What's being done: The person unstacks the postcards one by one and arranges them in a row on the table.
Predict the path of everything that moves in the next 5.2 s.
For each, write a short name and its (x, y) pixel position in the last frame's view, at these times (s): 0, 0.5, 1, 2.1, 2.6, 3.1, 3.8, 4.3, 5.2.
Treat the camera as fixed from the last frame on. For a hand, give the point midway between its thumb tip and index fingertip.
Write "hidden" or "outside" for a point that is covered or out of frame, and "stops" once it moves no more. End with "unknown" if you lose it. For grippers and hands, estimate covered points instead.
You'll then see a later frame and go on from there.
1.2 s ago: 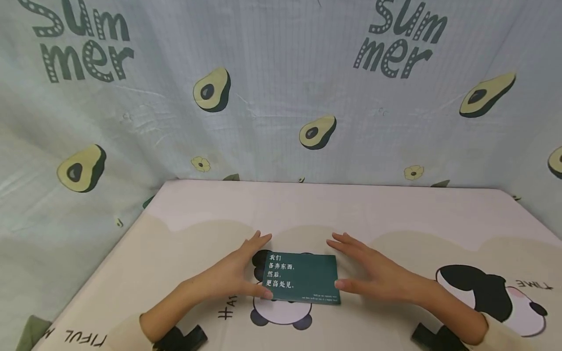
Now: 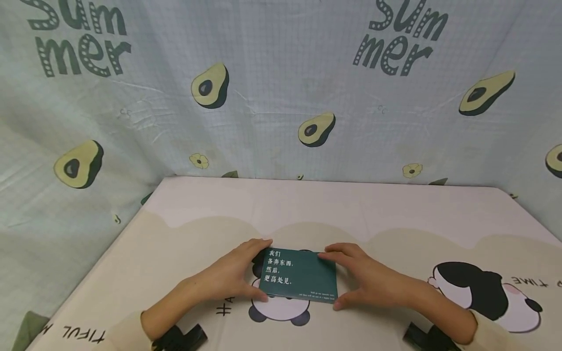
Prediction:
green postcard with four lines of small text: (299, 274) (298, 273) (299, 273) (286, 231) (267, 210) (251, 201) (243, 190) (239, 192) (237, 196)
left hand: (267, 268) (268, 269) (268, 271) (257, 233) (244, 210) (236, 200) (231, 187) (226, 190) (223, 194)
right hand: (320, 278) (320, 279) (320, 279) (309, 238) (289, 218) (272, 208) (260, 196) (254, 199) (251, 201)

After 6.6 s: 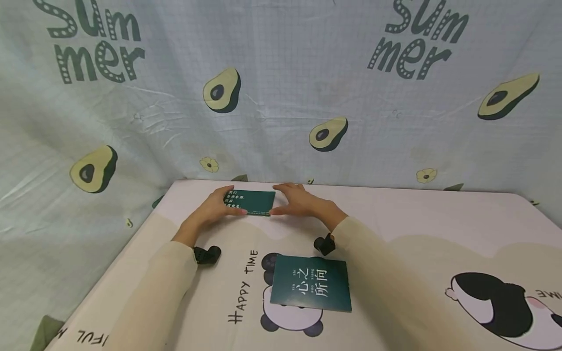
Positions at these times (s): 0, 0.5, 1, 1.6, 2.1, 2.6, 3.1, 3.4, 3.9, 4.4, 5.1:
green postcard with four large characters: (310, 283) (310, 283) (310, 283) (310, 283) (310, 282) (310, 283) (310, 282) (311, 282) (310, 282) (310, 274) (312, 229)
left hand: (236, 199) (236, 202) (266, 231) (283, 273) (283, 279) (285, 279) (285, 279) (285, 279) (287, 279) (284, 268) (283, 229)
right hand: (268, 199) (289, 206) (303, 236) (320, 264) (327, 285) (328, 287) (328, 287) (328, 287) (328, 287) (329, 282) (335, 238)

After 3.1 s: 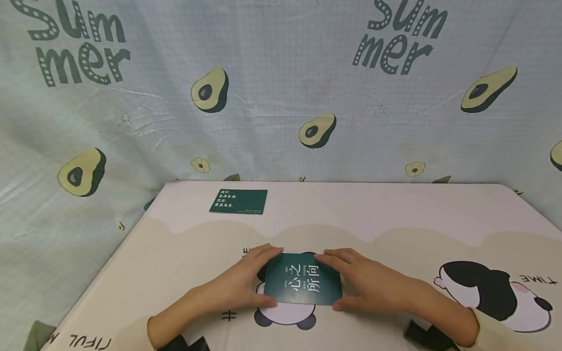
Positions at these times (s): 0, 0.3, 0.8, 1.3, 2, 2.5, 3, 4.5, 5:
green postcard with four large characters: (303, 278) (303, 277) (303, 277) (302, 269) (303, 226) (301, 213) (298, 203) (294, 204) (294, 205)
left hand: (277, 276) (277, 275) (278, 275) (275, 264) (274, 226) (273, 214) (274, 205) stops
right hand: (319, 281) (320, 281) (320, 281) (320, 276) (325, 233) (321, 217) (315, 208) (310, 209) (310, 209)

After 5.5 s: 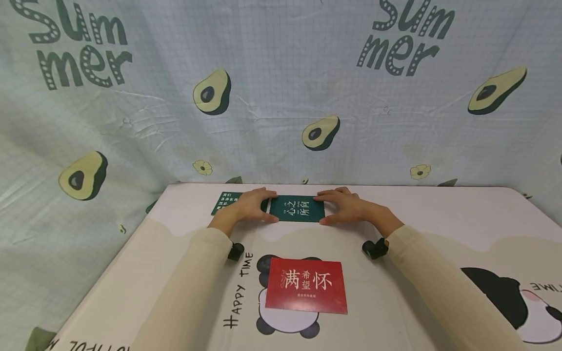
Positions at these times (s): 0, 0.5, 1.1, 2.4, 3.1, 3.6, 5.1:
right hand: (313, 211) (313, 211) (313, 212) (332, 241) (329, 279) (327, 286) (327, 287)

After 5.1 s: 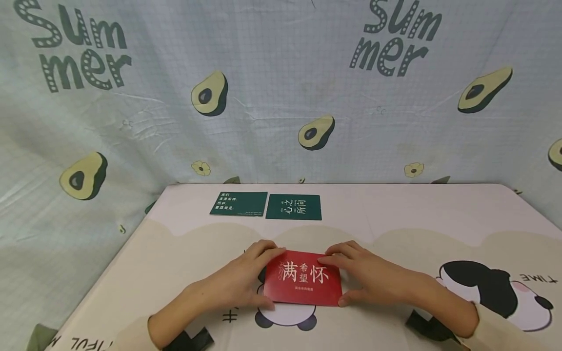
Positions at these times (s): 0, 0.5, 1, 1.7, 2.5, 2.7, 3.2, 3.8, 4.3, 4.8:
red postcard with large characters: (303, 278) (305, 266) (319, 244) (340, 215) (350, 205) (351, 204) (353, 206) stops
left hand: (279, 277) (278, 267) (290, 247) (310, 220) (324, 209) stops
right hand: (323, 282) (323, 275) (335, 253) (355, 223) (364, 212) stops

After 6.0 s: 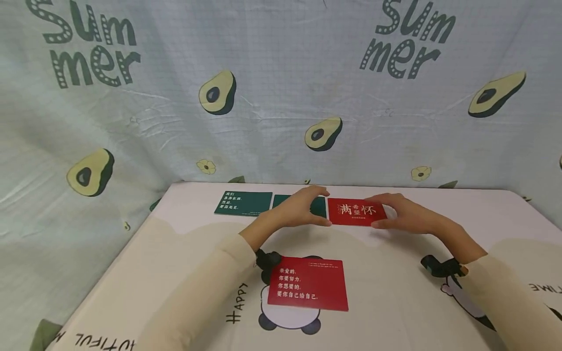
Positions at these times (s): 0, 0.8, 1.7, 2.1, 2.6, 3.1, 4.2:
red postcard with four lines of small text: (307, 284) (307, 284) (307, 283) (307, 282) (307, 281) (308, 281) (323, 255)
left hand: (325, 210) (295, 257) (283, 278) (283, 278) (284, 277) (282, 277) (293, 256)
right hand: (365, 215) (340, 252) (328, 279) (328, 280) (327, 281) (328, 282) (339, 260)

